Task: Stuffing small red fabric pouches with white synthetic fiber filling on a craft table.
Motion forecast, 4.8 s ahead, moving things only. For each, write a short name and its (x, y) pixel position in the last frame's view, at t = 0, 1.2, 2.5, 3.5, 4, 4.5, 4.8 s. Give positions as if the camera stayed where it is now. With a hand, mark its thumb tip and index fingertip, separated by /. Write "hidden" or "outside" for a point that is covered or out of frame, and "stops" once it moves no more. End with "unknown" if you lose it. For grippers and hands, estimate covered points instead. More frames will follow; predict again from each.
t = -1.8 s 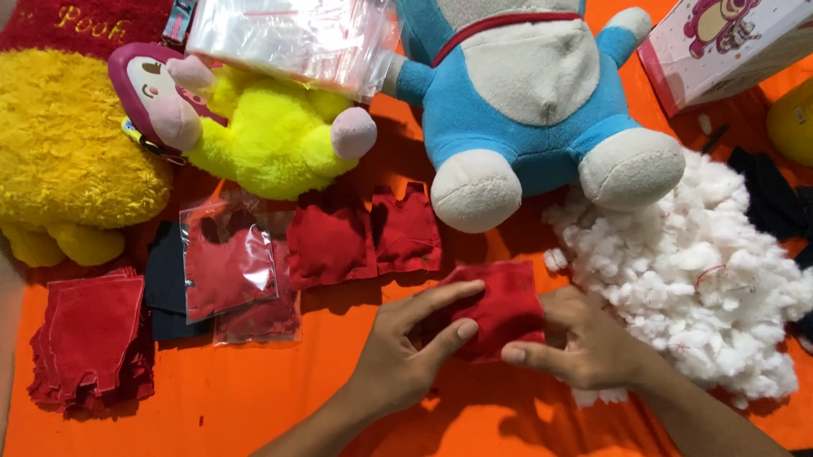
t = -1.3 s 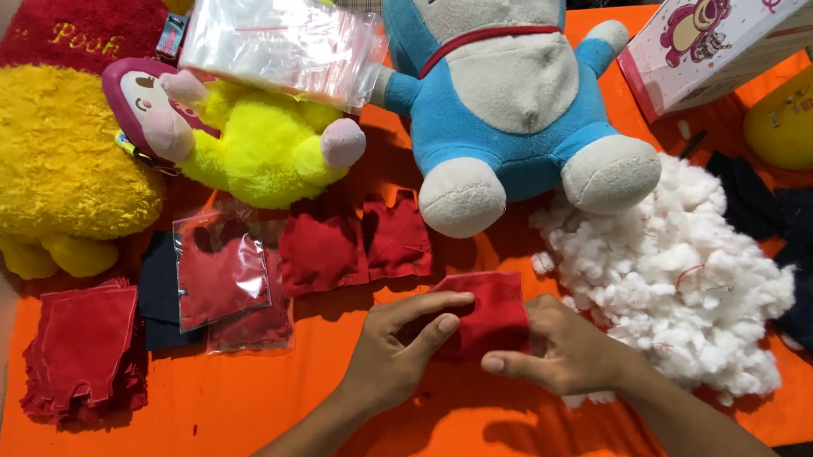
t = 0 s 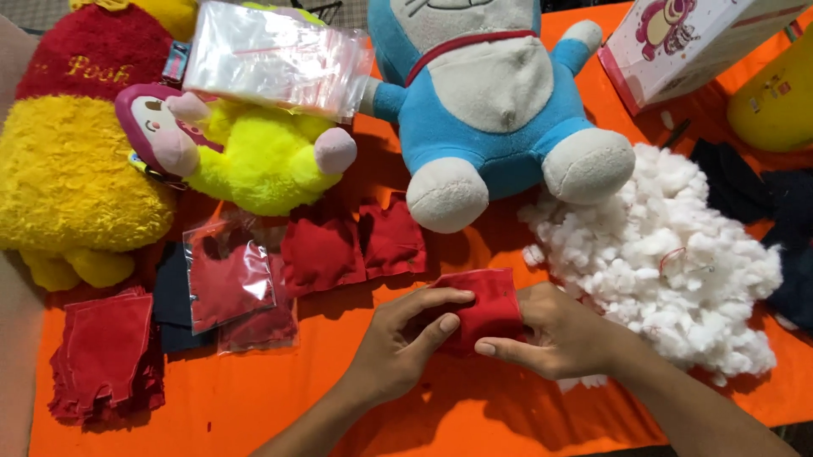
red fabric pouch: (467, 311) (463, 296) (449, 286) (440, 284) stops
left hand: (456, 316)/(471, 296) (449, 304)/(464, 283) (444, 298)/(447, 270) (434, 294)/(435, 269) (437, 295)/(437, 267) (437, 294)/(438, 267) (431, 289)/(434, 270)
right hand: (479, 350)/(477, 342) (472, 327)/(459, 317) (496, 294)/(485, 302) (572, 324)/(548, 321) unknown

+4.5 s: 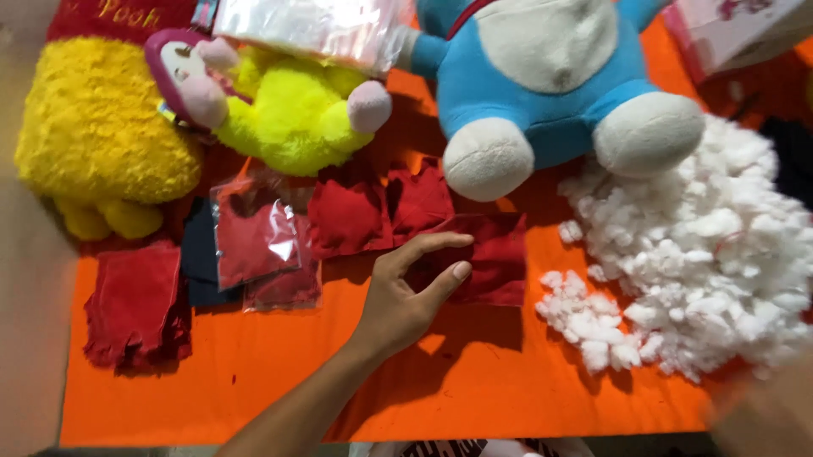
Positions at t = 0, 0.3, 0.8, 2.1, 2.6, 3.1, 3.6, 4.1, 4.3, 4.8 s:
red fabric pouch: (474, 259) (471, 255) (471, 257) (467, 260) (463, 254) (461, 254) (456, 254) (456, 253) (459, 253) (466, 253)
small tuft of white fiber filling: hidden hidden hidden hidden hidden (539, 225) (516, 233) (517, 236) (514, 241) (521, 239)
left hand: (468, 264)/(470, 236) (462, 259)/(465, 239) (461, 258)/(466, 241) (459, 257)/(466, 244) (453, 252)/(460, 238) (465, 258)/(458, 233) (451, 249)/(452, 240) (450, 246)/(453, 236) (453, 249)/(456, 234) (463, 258)/(459, 235)

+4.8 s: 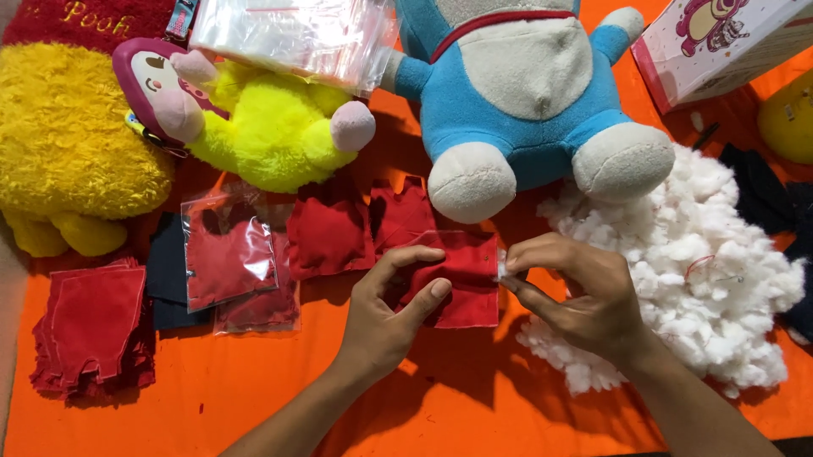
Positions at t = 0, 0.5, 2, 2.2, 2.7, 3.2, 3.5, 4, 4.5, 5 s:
red fabric pouch: (447, 278) (451, 284) (467, 295) (465, 293) (467, 300) (468, 303) (462, 293) (469, 302) (472, 302) (468, 292)
left hand: (444, 283)/(440, 258) (447, 291)/(441, 265) (450, 296)/(465, 281) (448, 295)/(462, 277) (451, 297)/(464, 281) (455, 302)/(461, 276) (447, 295)/(451, 271) (455, 306)/(462, 279) (445, 298)/(466, 278) (440, 292)/(458, 271)
right hand: (502, 287)/(510, 266) (488, 308)/(468, 284) (477, 334)/(473, 327) (482, 333)/(478, 334) (477, 351)/(462, 333) (483, 368)/(468, 334) (485, 363)/(479, 327) (485, 366)/(470, 337) (483, 365)/(478, 341) (491, 342)/(512, 334)

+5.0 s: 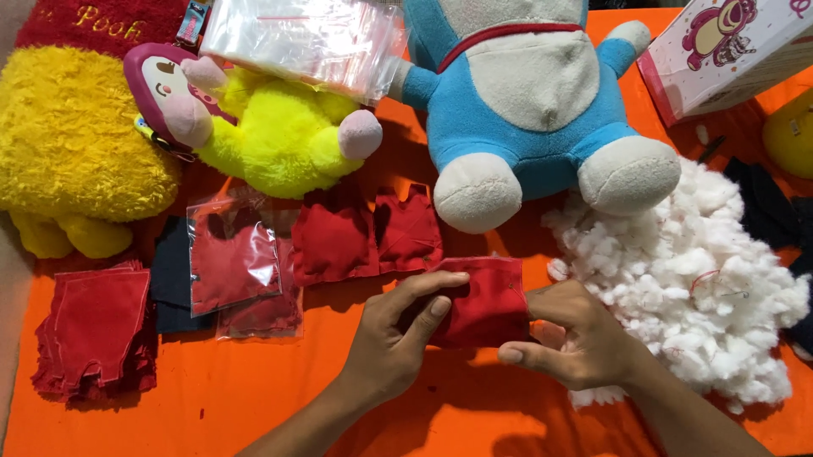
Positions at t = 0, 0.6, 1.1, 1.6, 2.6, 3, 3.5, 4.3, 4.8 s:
left hand: (445, 301)/(463, 280) (449, 303)/(465, 279) (458, 311)/(472, 283) (463, 321)/(479, 303) (479, 338)/(490, 310) (472, 327)/(482, 302) (474, 335)/(488, 304) (473, 326)/(483, 292) (474, 331)/(490, 302)
right hand: (495, 352)/(516, 344) (491, 332)/(488, 320) (482, 345)/(482, 342) (481, 340)/(478, 312) (487, 347)/(484, 335) (481, 339)/(482, 318) (487, 343)/(475, 333) (486, 333)/(487, 314) (490, 346)/(522, 350)

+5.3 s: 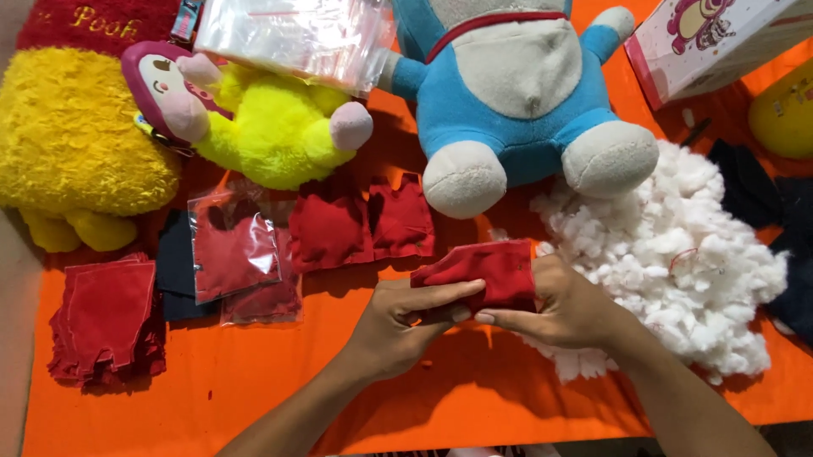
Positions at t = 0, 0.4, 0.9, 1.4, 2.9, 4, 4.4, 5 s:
red fabric pouch: (475, 279) (473, 275) (462, 273) (453, 268) (443, 260) (464, 280) (455, 274) (456, 276)
left hand: (467, 314)/(479, 283) (462, 308)/(478, 283) (462, 299)/(464, 282) (447, 285)/(430, 232) (435, 273)/(434, 237) (459, 293)/(459, 256) (451, 289)/(455, 253) (447, 286)/(460, 263)
right hand: (479, 321)/(494, 322) (485, 311)/(489, 307) (498, 292)/(489, 282) (495, 294)/(485, 272) (505, 266)/(502, 242) (482, 305)/(463, 285) (483, 302)/(463, 274) (484, 312)/(462, 290)

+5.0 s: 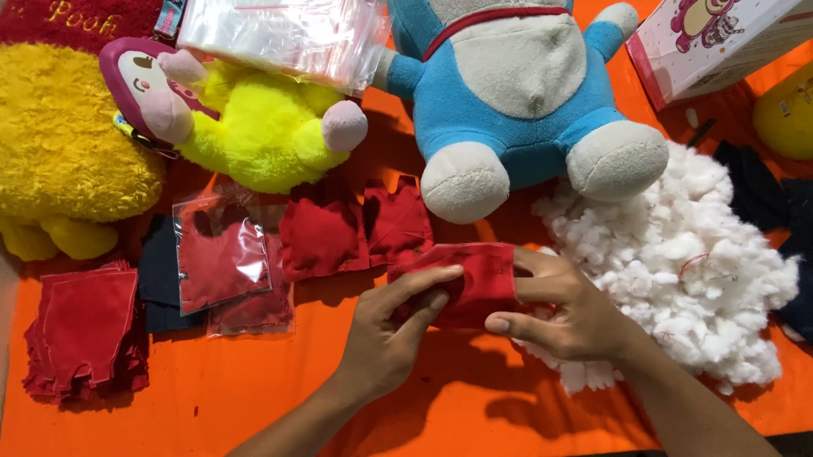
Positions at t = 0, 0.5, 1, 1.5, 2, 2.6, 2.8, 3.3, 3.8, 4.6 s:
red fabric pouch: (456, 286) (462, 287) (463, 289) (446, 280) (448, 281) (445, 282) (441, 277) (441, 282) (449, 289) (449, 292)
small heap of white fiber filling: (572, 362) (572, 362) (572, 362) (572, 362) (572, 362) (572, 362) (572, 362) (551, 340) (562, 336) hidden
left hand: (446, 296)/(460, 272) (446, 301)/(467, 292) (449, 304)/(473, 295) (435, 292)/(457, 283) (438, 291)/(457, 283) (434, 291)/(454, 281) (431, 286)/(450, 276) (433, 285)/(454, 277) (439, 292)/(460, 284) (458, 299)/(463, 286)
right hand: (487, 325)/(463, 301) (480, 345)/(458, 308) (475, 358)/(462, 324) (615, 251)/(603, 241) (561, 250)/(622, 236) (574, 278)/(609, 215) (543, 275)/(536, 217) (553, 376)/(519, 318) (566, 290)/(538, 267) (529, 288)/(525, 287)

